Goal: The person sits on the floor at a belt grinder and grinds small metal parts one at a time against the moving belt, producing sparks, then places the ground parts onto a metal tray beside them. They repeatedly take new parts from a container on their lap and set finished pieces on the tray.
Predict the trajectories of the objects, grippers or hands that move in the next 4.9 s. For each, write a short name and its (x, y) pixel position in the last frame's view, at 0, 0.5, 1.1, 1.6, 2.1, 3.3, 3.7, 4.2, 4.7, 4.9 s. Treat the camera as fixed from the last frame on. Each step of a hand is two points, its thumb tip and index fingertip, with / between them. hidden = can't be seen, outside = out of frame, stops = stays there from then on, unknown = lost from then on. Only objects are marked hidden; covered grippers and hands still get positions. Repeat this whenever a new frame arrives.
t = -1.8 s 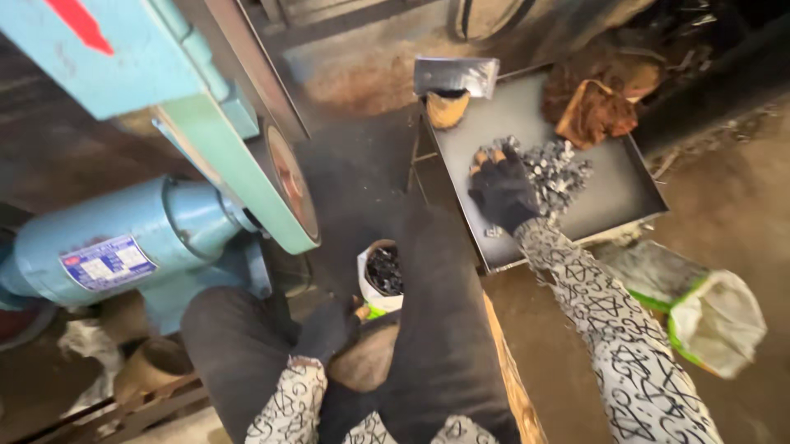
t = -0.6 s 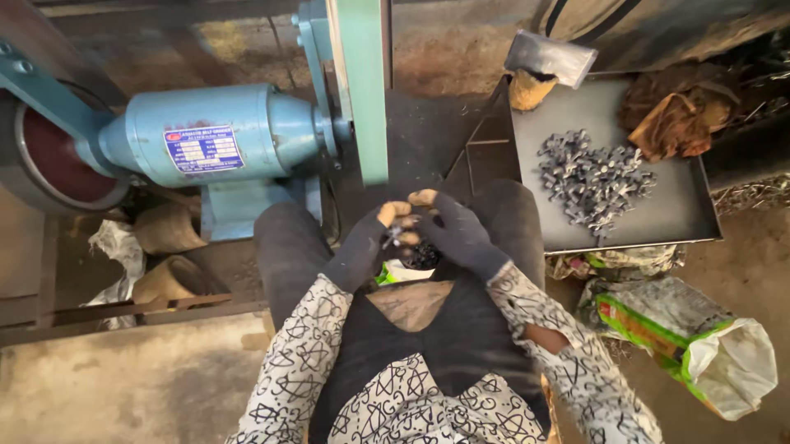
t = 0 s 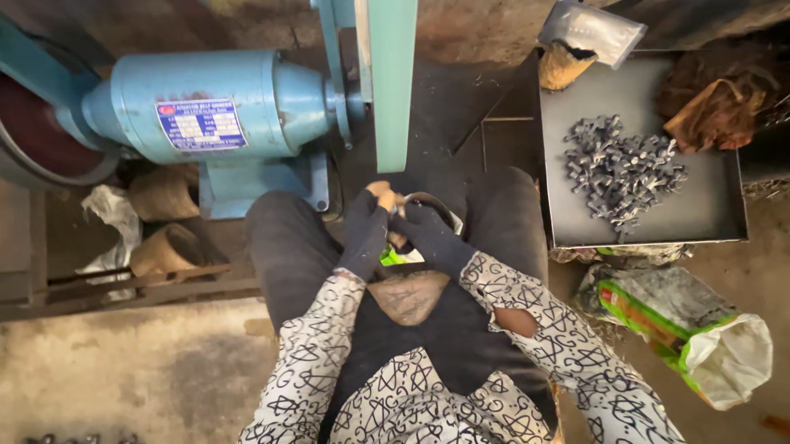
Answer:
small metal part: (399, 211) (397, 188) (406, 183) (410, 190) (400, 186) (402, 189) (413, 180) hidden hidden hidden
left hand: (385, 194)/(389, 187) (387, 194)/(391, 196) (395, 197)/(394, 197) (398, 199)/(401, 189) (387, 187)/(393, 192) (394, 191)/(395, 184) (401, 188)/(402, 190) (426, 237)/(417, 235) (422, 215)/(427, 215) (388, 192)/(405, 191)
right hand: (395, 215)/(390, 222) (395, 202)/(395, 213) (409, 196)/(403, 195) (414, 203)/(412, 194) (406, 191)/(403, 193) (409, 187)/(409, 197) (418, 181)/(416, 181) (532, 165)/(552, 146) (534, 141)/(534, 139) (404, 208)/(411, 205)

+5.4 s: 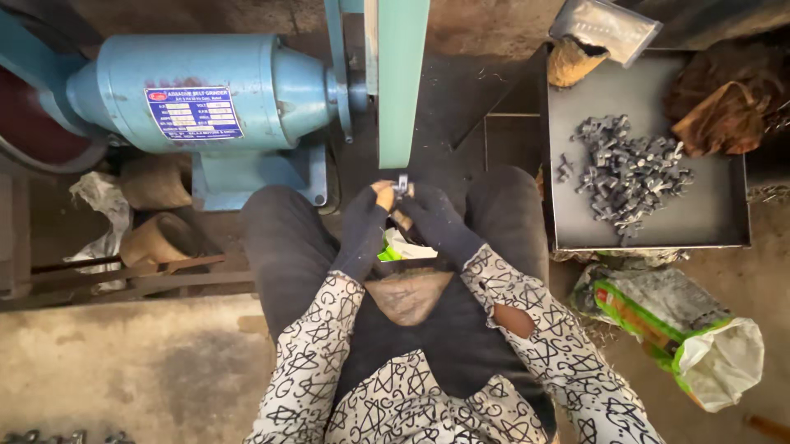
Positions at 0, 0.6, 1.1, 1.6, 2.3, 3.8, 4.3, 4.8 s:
left hand: (388, 189)/(397, 185) (389, 191)/(393, 185) (393, 186)/(398, 180) (396, 190)/(398, 188) (400, 196)/(404, 184) (397, 196)/(396, 183) (395, 189)/(395, 186) (420, 215)/(418, 202)
right hand: (398, 203)/(394, 205) (399, 199)/(396, 196) (400, 197)/(394, 194) (411, 194)/(404, 192) (409, 200)/(402, 189) (414, 203)/(413, 193) (411, 178)/(410, 179) (496, 168)/(506, 161)

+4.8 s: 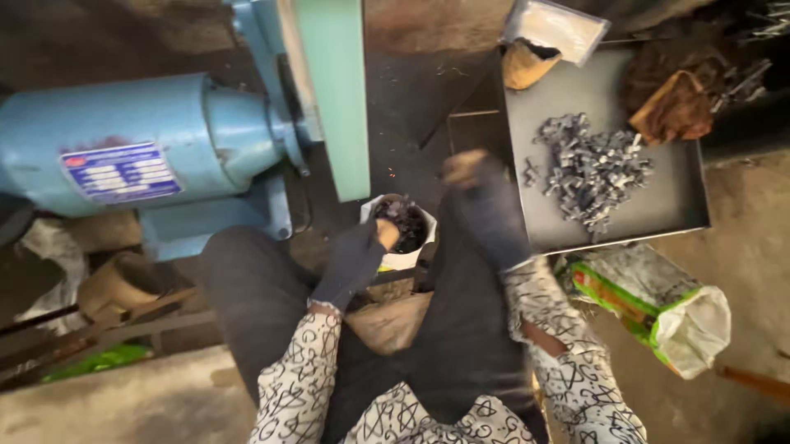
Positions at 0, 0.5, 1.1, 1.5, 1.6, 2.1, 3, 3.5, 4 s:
small metal part: hidden hidden (359, 234) (362, 204) (363, 206) (366, 204) (364, 213) (376, 202) (380, 213)
left hand: (389, 237)/(385, 221) (398, 234)/(397, 230) (353, 217)/(361, 212) (353, 212)/(361, 204) (353, 212)/(363, 208) (356, 216)/(357, 205) (360, 216)/(368, 205) (362, 208)/(363, 205) (364, 217)/(366, 208)
right hand: (459, 183)/(469, 174) (522, 140)/(509, 135) (357, 265)/(350, 257) (362, 220)/(363, 230) (361, 220)/(367, 232) (367, 222)/(362, 212) (374, 228)/(363, 226) (381, 209)/(377, 210) (390, 225)/(394, 202)

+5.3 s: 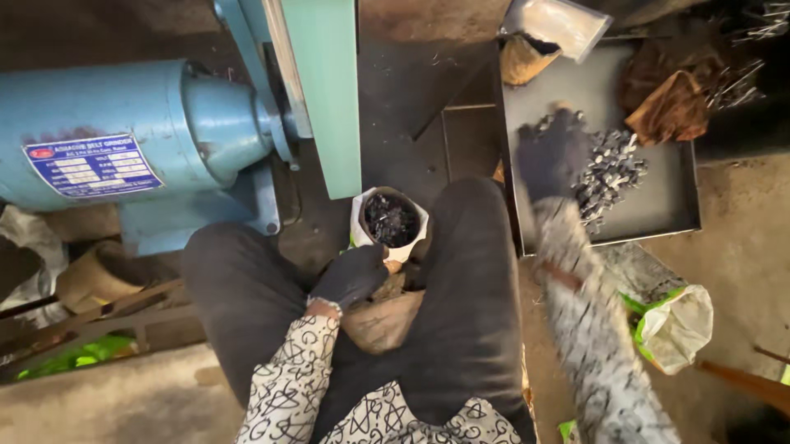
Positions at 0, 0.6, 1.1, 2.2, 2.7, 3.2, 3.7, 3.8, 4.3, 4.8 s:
small metal part: hidden hidden (346, 230) (358, 201) (364, 194) (358, 205) (352, 193) (357, 193) (372, 215) (360, 191)
left hand: (392, 259)/(384, 251) (390, 249)/(379, 240) (337, 207)/(347, 198) (347, 210)/(351, 201) (358, 213)/(354, 218) (353, 213)/(354, 198) (343, 202)/(347, 197) (346, 207)/(348, 199) (359, 208)/(362, 202) (351, 203)/(354, 197)
right hand: (521, 129)/(543, 111) (517, 119)/(540, 118) (365, 234)/(359, 235) (359, 219)/(355, 211) (368, 206)/(362, 204) (369, 221)/(363, 205) (365, 199)/(363, 202) (371, 202)/(367, 201) (384, 217)/(380, 198) (368, 200)/(365, 202)

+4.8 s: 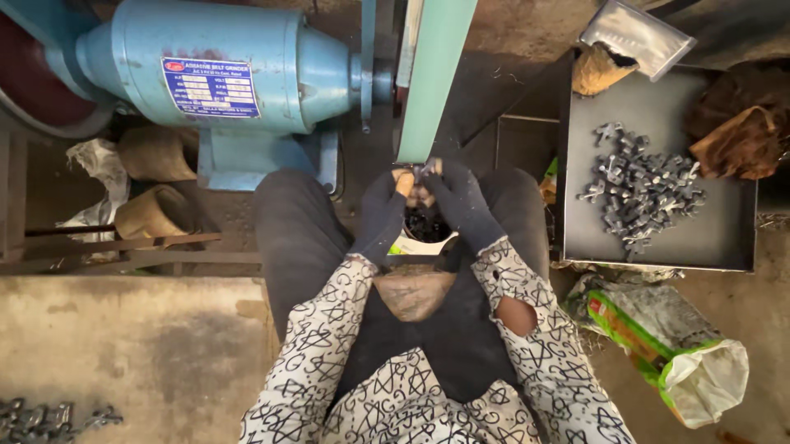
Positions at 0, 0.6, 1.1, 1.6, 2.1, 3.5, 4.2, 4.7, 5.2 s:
small metal part: hidden hidden hidden hidden (410, 197) (423, 173) (415, 176) (431, 176) (423, 190)
left hand: (409, 180)/(412, 176) (415, 177)/(416, 179) (442, 241)/(433, 231) (427, 198)/(438, 203) (401, 187)/(408, 179) (409, 189)/(408, 191) (404, 178)/(408, 171) (413, 186)/(414, 185) (410, 193)/(410, 178)
right hand: (426, 179)/(422, 181) (435, 170)/(432, 171) (584, 200)/(585, 187) (471, 215)/(453, 194) (403, 212)/(399, 217) (426, 185)/(424, 180) (422, 182)/(415, 189) (436, 184)/(431, 181) (426, 197)/(421, 194)

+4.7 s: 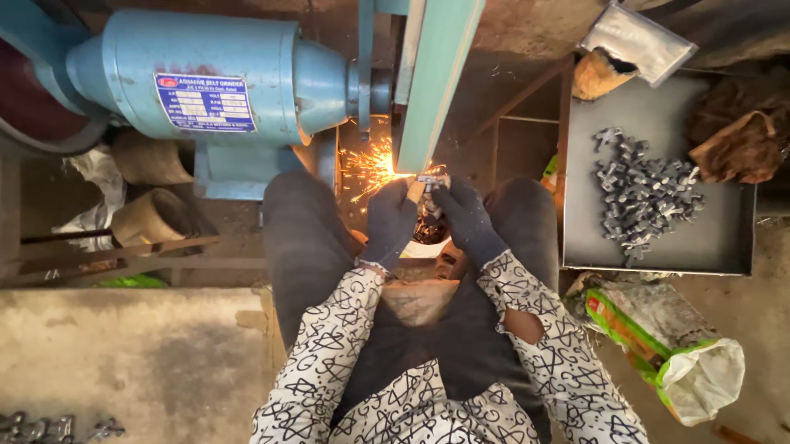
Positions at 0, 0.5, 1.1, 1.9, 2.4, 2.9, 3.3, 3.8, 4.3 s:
small metal part: (431, 181) (422, 196) (426, 179) hidden hidden hidden hidden hidden hidden
small metal part: hidden hidden hidden hidden hidden (409, 210) (409, 217) (412, 184) (410, 187)
left hand: (413, 191)/(413, 191) (410, 200)/(410, 185) (410, 191)/(412, 186) (443, 242)/(434, 236) (433, 233)/(418, 229) (402, 185)/(417, 179) (409, 197)/(416, 188) (400, 190)/(408, 187) (398, 195)/(406, 187)
right hand: (436, 190)/(431, 186) (426, 204)/(421, 200) (426, 184)/(428, 188) (595, 126)/(634, 101) (592, 129)/(602, 123) (420, 203)/(416, 207) (398, 228)/(391, 232) (405, 200)/(404, 210) (408, 208)/(404, 208)

